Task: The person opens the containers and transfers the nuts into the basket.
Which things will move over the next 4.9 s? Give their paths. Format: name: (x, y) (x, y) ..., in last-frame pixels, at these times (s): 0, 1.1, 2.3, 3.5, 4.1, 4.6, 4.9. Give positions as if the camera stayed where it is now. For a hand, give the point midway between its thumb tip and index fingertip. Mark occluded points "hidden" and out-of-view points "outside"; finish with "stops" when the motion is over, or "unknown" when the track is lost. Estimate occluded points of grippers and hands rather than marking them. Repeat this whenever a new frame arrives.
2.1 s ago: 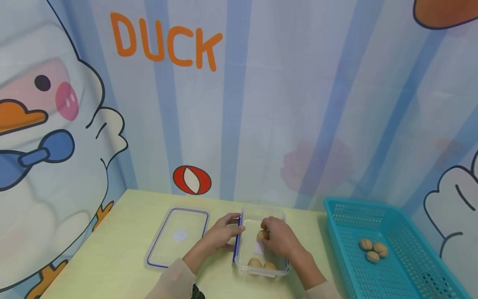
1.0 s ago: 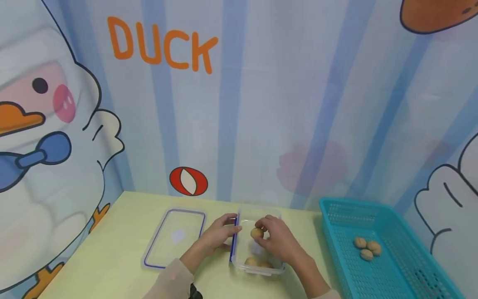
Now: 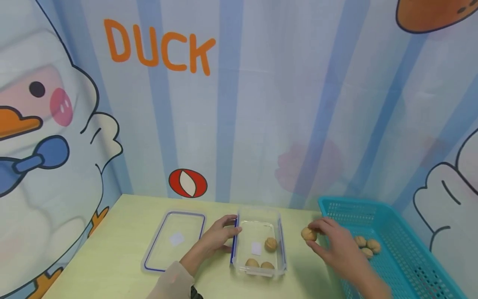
light brown walnut: (309, 234) (344, 240) hidden (373, 265) stops
right hand: (300, 229) (332, 234) (328, 228) (260, 230) (264, 235) (267, 235) (262, 232)

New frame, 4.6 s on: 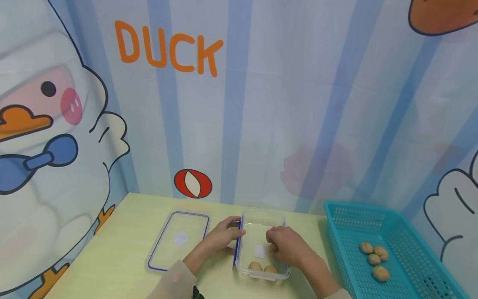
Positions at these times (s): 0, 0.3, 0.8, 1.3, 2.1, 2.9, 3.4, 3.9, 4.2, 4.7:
light brown walnut: (273, 247) (271, 243) (277, 238) (313, 239) (352, 246) (352, 254) (345, 243) (338, 232) stops
right hand: (271, 238) (266, 234) (270, 231) (302, 230) (340, 235) (337, 241) (320, 234) (267, 237) (252, 245) (249, 252)

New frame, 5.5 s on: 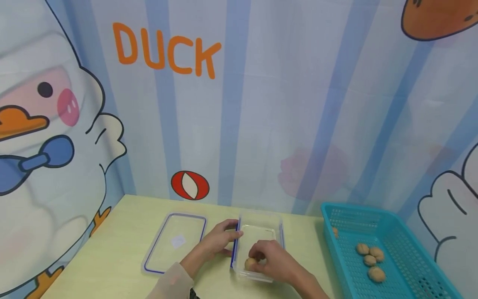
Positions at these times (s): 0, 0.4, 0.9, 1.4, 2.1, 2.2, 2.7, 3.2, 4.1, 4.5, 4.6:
light brown walnut: (251, 264) (258, 251) (299, 242) (345, 243) (351, 256) (350, 258) hidden hidden (367, 278) stops
right hand: (247, 254) (254, 243) (292, 234) (331, 233) (338, 245) (336, 248) (335, 254) (322, 236) (261, 254) (260, 258) (261, 259)

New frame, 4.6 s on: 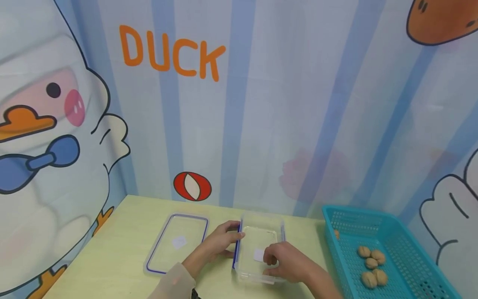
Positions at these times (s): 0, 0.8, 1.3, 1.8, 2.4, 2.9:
light brown walnut: (270, 272) (265, 266) (279, 252) (334, 248) (356, 254) hidden
right hand: (262, 260) (260, 254) (271, 244) (320, 236) (341, 240) unknown

